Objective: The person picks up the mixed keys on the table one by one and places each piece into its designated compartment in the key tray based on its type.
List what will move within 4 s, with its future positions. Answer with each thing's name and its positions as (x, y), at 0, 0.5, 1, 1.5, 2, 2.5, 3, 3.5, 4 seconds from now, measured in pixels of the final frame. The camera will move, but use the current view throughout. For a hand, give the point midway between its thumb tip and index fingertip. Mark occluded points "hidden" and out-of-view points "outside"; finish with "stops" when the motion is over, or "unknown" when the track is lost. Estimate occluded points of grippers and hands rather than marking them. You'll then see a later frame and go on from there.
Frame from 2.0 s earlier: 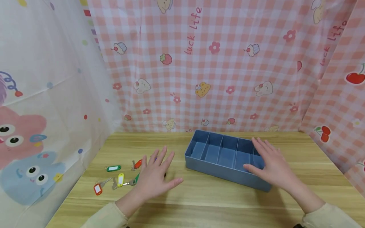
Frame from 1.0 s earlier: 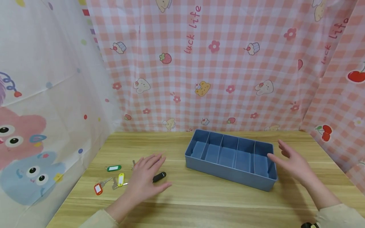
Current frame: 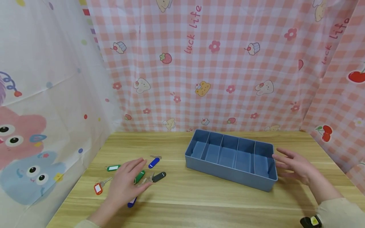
blue five-compartment tray: (230, 160) (230, 160) (227, 161) (223, 165) (219, 168) (218, 170) stops
left hand: (151, 169) (138, 167) (128, 165) (117, 165) (107, 168) (104, 172) (104, 175) (102, 177) (103, 178)
right hand: (270, 150) (268, 153) (265, 154) (260, 155) (256, 157) (254, 157) (252, 157) stops

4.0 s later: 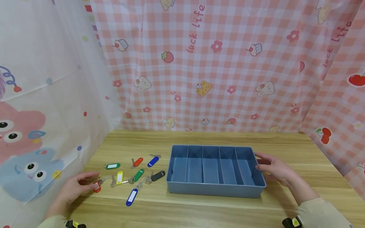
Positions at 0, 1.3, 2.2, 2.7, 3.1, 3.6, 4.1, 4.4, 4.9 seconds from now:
key with red tag: (99, 186) (98, 187) (114, 172) (128, 167) (141, 166) (160, 162) (182, 161) (195, 159) (215, 158)
left hand: (102, 177) (102, 177) (115, 164) (129, 158) (143, 156) (160, 153) (182, 151) (195, 150) (215, 149)

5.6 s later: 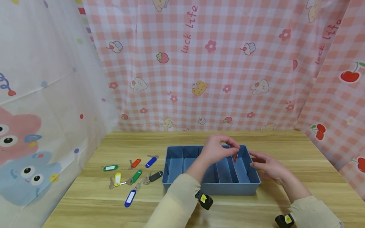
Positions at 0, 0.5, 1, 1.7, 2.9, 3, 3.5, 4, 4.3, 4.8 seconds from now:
key with red tag: (235, 157) (241, 157) (241, 157) (240, 176) stops
left hand: (236, 147) (241, 147) (242, 147) (242, 144) (226, 143) (223, 142) (206, 140) (192, 135) (182, 133) (170, 136)

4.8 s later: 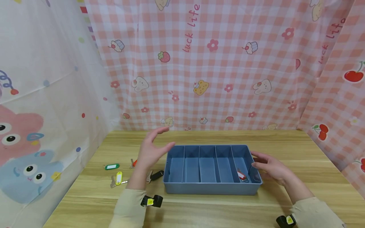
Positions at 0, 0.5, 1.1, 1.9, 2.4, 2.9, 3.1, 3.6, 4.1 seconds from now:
left hand: (172, 135) (160, 138) (147, 142) (136, 152) (133, 156) (134, 159) (134, 161) (135, 163) (134, 165)

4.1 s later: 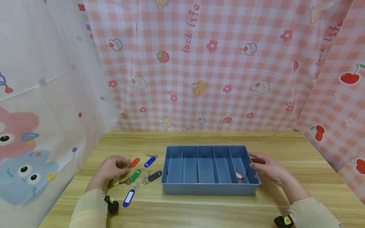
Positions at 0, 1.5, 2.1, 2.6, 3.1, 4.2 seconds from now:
key with red tag: (134, 163) (141, 161) (144, 161) (149, 157) (153, 151) (174, 147)
left hand: (132, 165) (139, 159) (143, 155) (148, 150) (152, 145) (173, 140)

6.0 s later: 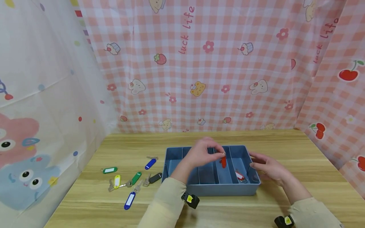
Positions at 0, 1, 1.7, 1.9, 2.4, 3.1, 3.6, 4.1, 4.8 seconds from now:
key with red tag: (224, 161) (239, 157) (241, 154) (241, 154) (242, 174) stops
left hand: (221, 153) (237, 149) (239, 147) (240, 146) (240, 144) (238, 147) (230, 148) (221, 148) (204, 148)

